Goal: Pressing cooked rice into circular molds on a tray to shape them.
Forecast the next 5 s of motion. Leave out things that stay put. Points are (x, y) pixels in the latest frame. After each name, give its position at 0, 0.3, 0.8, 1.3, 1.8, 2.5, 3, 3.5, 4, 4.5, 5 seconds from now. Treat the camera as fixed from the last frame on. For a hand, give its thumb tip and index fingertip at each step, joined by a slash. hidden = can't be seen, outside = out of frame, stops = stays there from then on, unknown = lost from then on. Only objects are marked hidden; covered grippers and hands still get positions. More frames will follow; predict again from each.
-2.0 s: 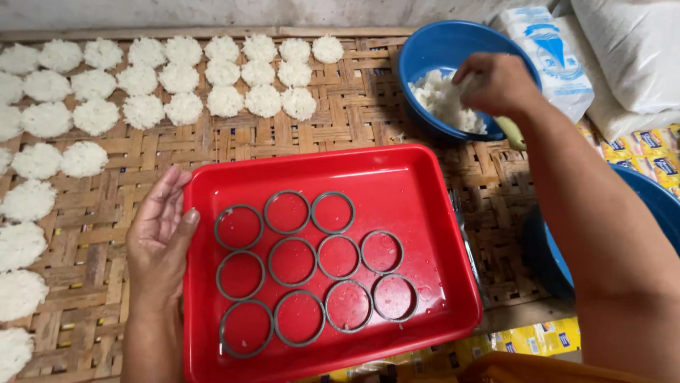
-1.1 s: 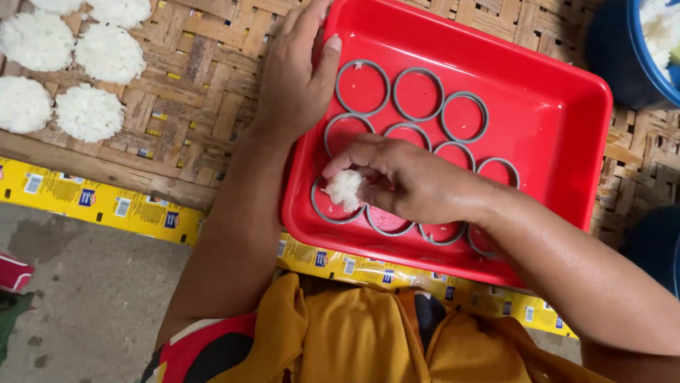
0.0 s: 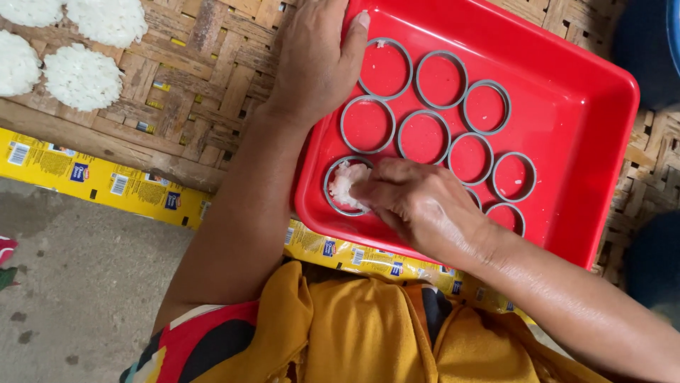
clump of cooked white rice: hidden hidden hidden hidden hidden hidden outside outside outside outside (425, 95)
right hand: (379, 204)/(359, 193) (382, 185)/(365, 174) (357, 179)/(337, 169) (374, 207)/(357, 204) (379, 186)/(360, 173) outside outside outside outside outside (455, 113)/(428, 77)

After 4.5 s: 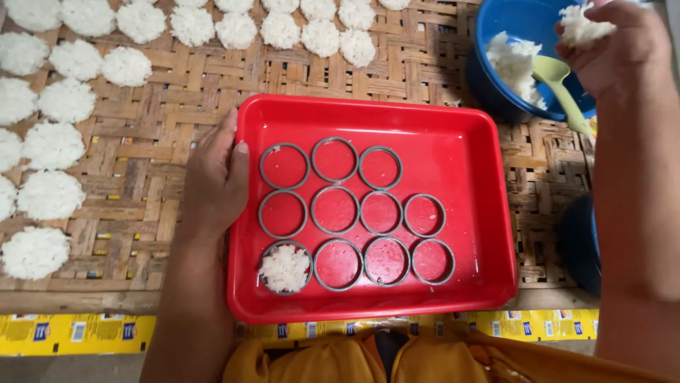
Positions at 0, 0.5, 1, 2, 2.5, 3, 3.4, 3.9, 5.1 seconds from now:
clump of cooked white rice: (582, 26) (312, 183) (287, 214) (283, 218) (284, 223) (280, 221) (271, 222) (285, 216) (285, 216)
right hand: (598, 16)/(595, 3) (328, 193)/(294, 177) (291, 213)/(267, 212) (307, 224)/(289, 216) (289, 220)/(271, 226) (287, 211)/(270, 211) (276, 233)/(266, 234) (479, 42)/(478, 34) (517, 99)/(528, 60)

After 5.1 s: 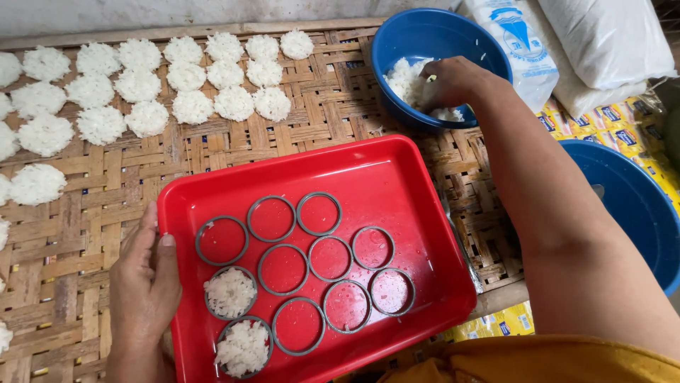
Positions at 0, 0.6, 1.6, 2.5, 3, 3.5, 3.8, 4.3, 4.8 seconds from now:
clump of cooked white rice: hidden hidden (429, 60) (221, 234) (223, 233) (220, 236) (216, 240) (219, 237) (214, 243)
right hand: (423, 116)/(422, 80) (415, 95)/(412, 81) (438, 33)/(429, 39) (221, 229)/(209, 223) (227, 228)/(218, 218) (223, 229)/(212, 220) (220, 239)/(212, 235) (219, 225)/(210, 225) (220, 245)/(214, 238)

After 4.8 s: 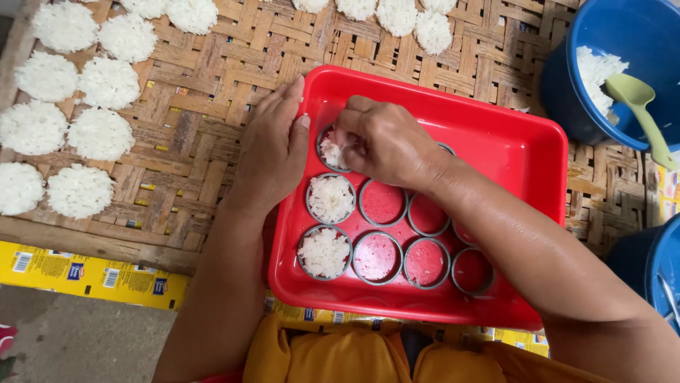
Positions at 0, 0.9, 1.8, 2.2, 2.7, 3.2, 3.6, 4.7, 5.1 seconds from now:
clump of cooked white rice: hidden hidden hidden hidden hidden (602, 84) (649, 67) (423, 138) (396, 145)
right hand: (347, 154)/(347, 144) (357, 155)/(353, 154) (578, 96)/(605, 42) (575, 91)/(591, 59) (611, 87)/(608, 69) (606, 112)/(598, 67) (627, 80)/(638, 62) (425, 149)/(421, 125) (409, 156)/(401, 128)

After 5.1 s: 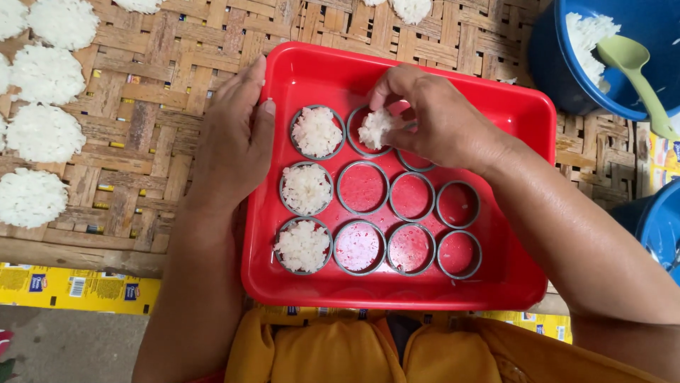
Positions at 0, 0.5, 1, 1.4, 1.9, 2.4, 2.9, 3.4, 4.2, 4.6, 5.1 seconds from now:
right hand: (391, 139)/(380, 109) (396, 136)/(386, 126) (393, 124)/(378, 114) (390, 134)/(392, 124) (377, 144)/(374, 118) (395, 128)/(385, 122) (391, 119)/(379, 113) (579, 16)/(564, 4) (572, 70)/(601, 44) (624, 48)/outside (599, 15)/(608, 7)

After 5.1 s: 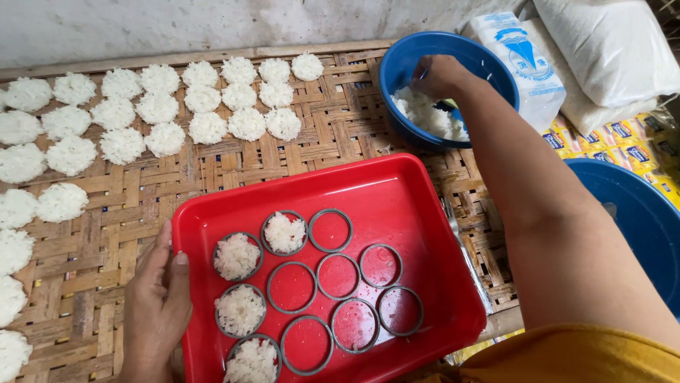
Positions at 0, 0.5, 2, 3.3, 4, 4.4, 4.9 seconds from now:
clump of cooked white rice: hidden hidden (411, 88) (281, 286) (277, 287) (276, 287) (271, 289)
left hand: (181, 263)/(169, 227) (184, 260)/(169, 224) (175, 266)/(164, 230) (171, 265)/(155, 233) stops
right hand: (414, 87)/(418, 80) (423, 113)/(419, 91) (435, 86)/(434, 77) (299, 279)/(292, 266) (299, 276)/(287, 273) (286, 300)/(281, 269) (290, 287)/(276, 285)

